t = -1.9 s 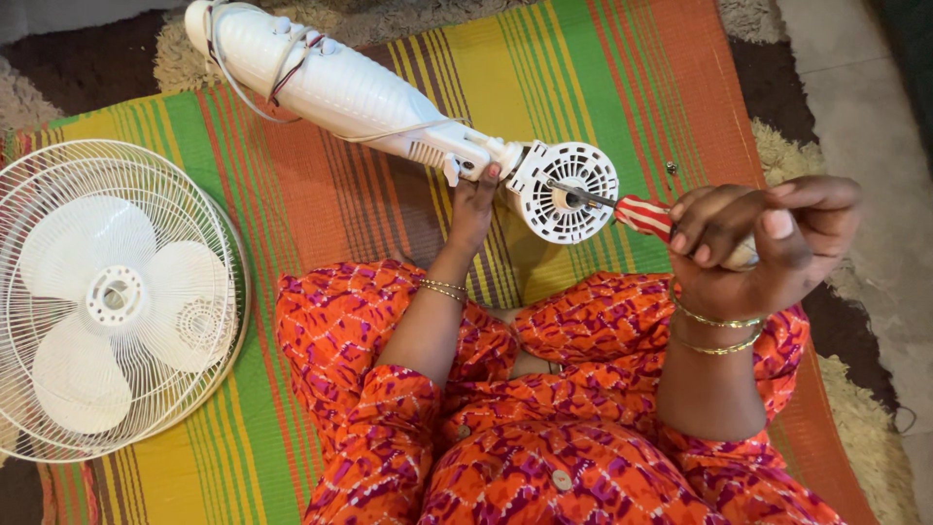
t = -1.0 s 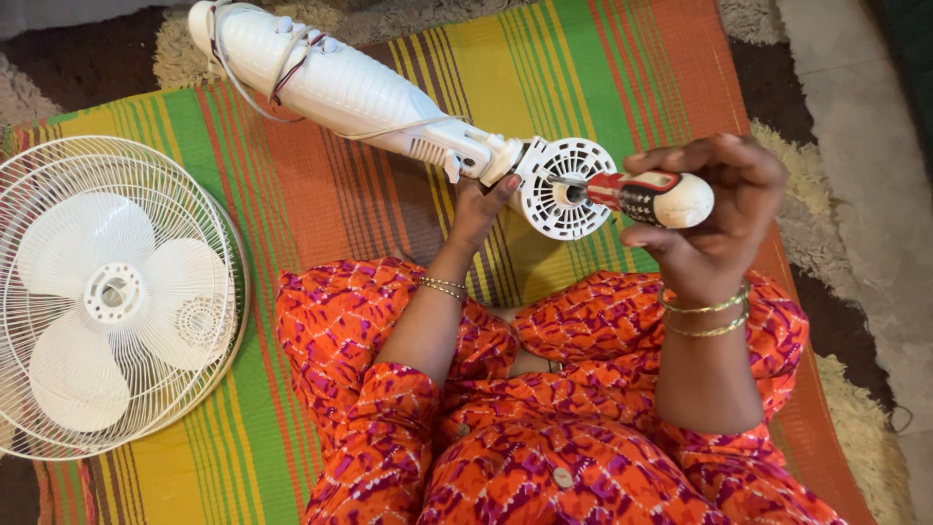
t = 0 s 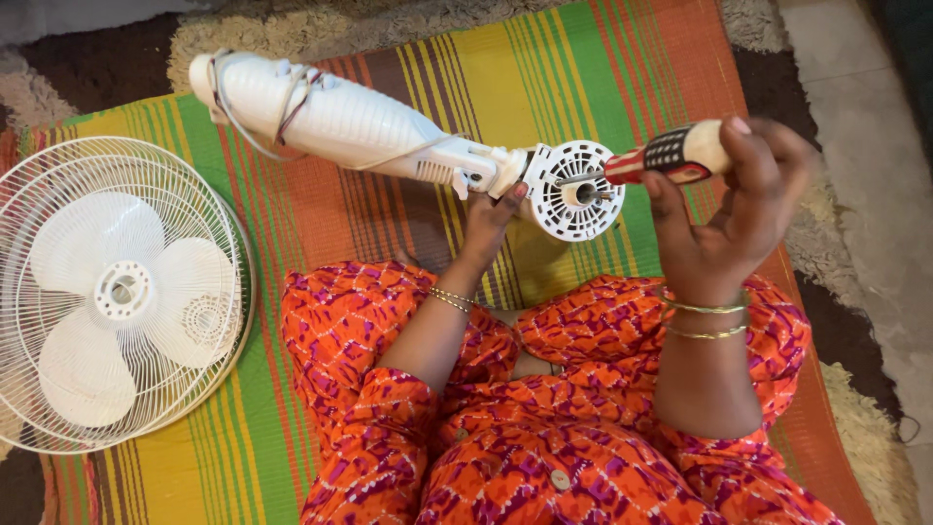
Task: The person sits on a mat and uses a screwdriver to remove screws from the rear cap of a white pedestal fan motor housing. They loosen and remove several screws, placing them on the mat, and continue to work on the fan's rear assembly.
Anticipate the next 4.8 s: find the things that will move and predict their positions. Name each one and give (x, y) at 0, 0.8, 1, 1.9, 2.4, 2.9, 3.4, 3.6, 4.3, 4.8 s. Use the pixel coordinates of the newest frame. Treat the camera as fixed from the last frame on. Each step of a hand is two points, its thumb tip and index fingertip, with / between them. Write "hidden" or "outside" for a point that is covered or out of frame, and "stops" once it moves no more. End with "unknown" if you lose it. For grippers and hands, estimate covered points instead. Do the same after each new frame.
white fan body with motor housing: (418, 146) (435, 199) (456, 192) (403, 196) (393, 197) (391, 198) (385, 201) (382, 202) (356, 184) (338, 188)
red, white and black screwdriver: (656, 157) (633, 159) (637, 161) (614, 180) (618, 181) (602, 192) (568, 192) (545, 195) (429, 104) (431, 77)
left hand: (522, 188)/(513, 166) (551, 235)/(546, 230) (559, 242)/(549, 220) (479, 191)/(479, 180) (477, 192)/(481, 179) (475, 189)/(478, 177) (450, 186)/(456, 177) (447, 189)/(453, 184) (463, 179)/(460, 171) (503, 180)/(431, 176)
right hand: (639, 178)/(727, 129) (632, 178)/(674, 106) (620, 177)/(662, 121) (596, 195)/(685, 173) (601, 196)/(690, 173) (588, 210)/(668, 184) (554, 220)/(605, 183) (538, 218)/(573, 182) (406, 130)/(421, 62) (406, 101)/(424, 34)

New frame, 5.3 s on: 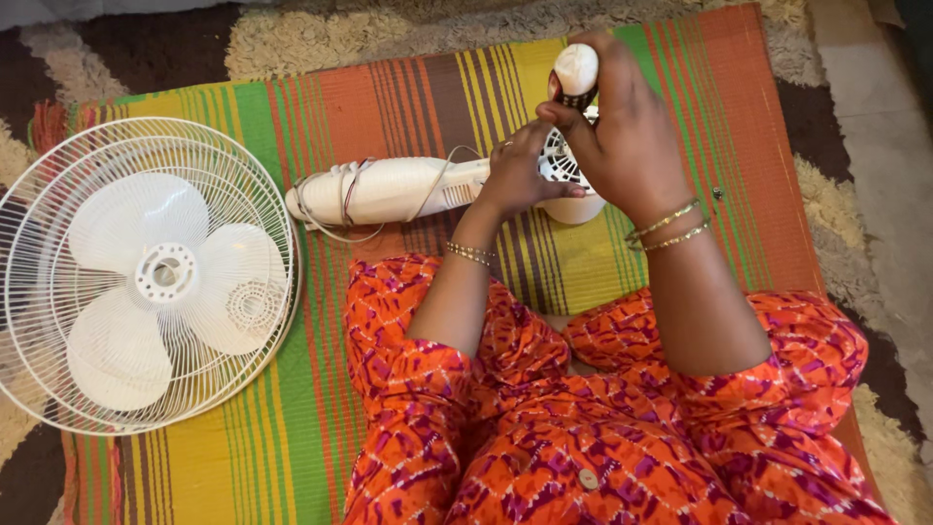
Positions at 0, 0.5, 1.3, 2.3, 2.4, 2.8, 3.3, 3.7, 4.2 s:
white fan body with motor housing: (437, 185) (444, 190) (440, 194) (449, 190) (447, 194) (454, 195) (452, 196) (457, 204) (459, 200)
red, white and black screwdriver: (574, 85) (588, 100) (600, 89) (600, 138) (607, 125) (592, 115) (592, 129) (584, 108) (626, 133)
left hand: (581, 198)/(550, 114) (584, 212)/(567, 134) (575, 170)/(581, 149) (580, 169)/(582, 155) (577, 170)/(579, 158) (576, 171)/(579, 163) (572, 176)/(578, 166) (570, 178)/(573, 171) (577, 181)/(583, 171)
right hand: (542, 109)/(587, 49) (564, 131)/(592, 50) (592, 110)/(616, 49) (603, 101)/(603, 105) (606, 76)/(600, 79) (557, 69)/(569, 55) (549, 108)/(567, 93) (547, 118)/(557, 100) (593, 133)/(593, 117)

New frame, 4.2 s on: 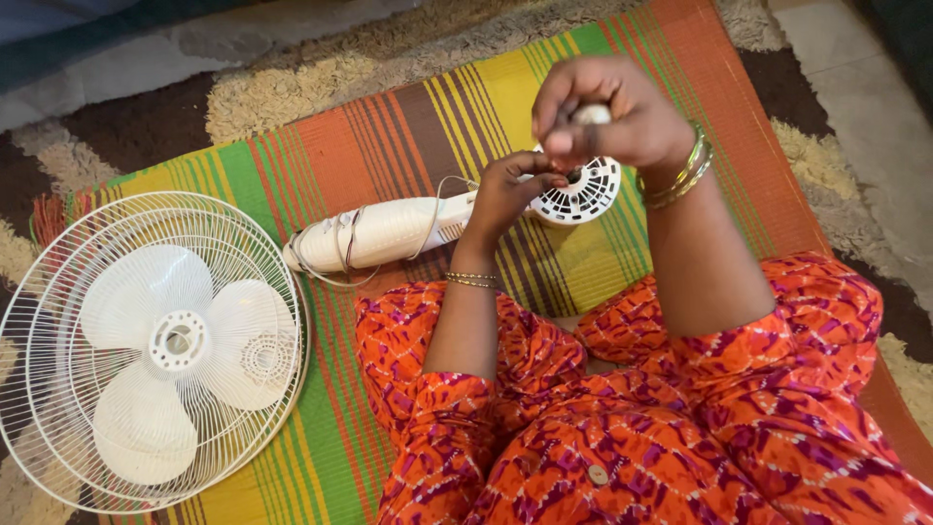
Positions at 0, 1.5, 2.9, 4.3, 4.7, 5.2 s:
red, white and black screwdriver: (583, 131) (585, 129) (491, 130) (491, 110) (521, 112) (522, 165)
left hand: (555, 179)/(560, 168) (558, 175)/(559, 163) (538, 161)/(537, 146) (540, 157)/(537, 136) (562, 180)/(549, 142) (517, 227)/(512, 199)
right hand: (550, 137)/(548, 120) (552, 99)/(574, 85) (472, 143)/(461, 134) (449, 123)/(468, 83) (484, 143)/(503, 86) (500, 199)/(499, 176)

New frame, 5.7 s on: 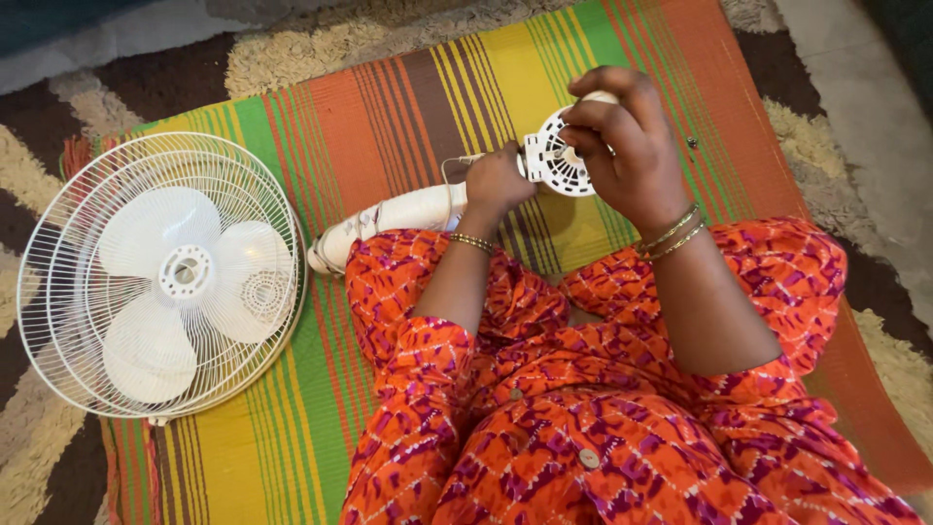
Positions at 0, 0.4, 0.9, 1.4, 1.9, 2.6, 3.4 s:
white fan body with motor housing: (442, 204) (450, 202) (514, 226) (511, 229) stops
red, white and black screwdriver: (596, 111) (600, 134) (596, 144) (595, 161) (574, 152) (576, 148) (569, 176)
left hand: (542, 178)/(516, 158) (538, 183)/(517, 156) (539, 216)/(524, 209) (522, 225)/(506, 208) (544, 190)/(551, 164) (550, 180)/(555, 165) (551, 201)/(562, 170)
right hand: (562, 130)/(573, 115) (571, 150)/(579, 142) (566, 158)/(578, 152) (558, 149)/(575, 141) (555, 159)/(550, 157) (526, 155)/(546, 151) (529, 211)/(566, 199)

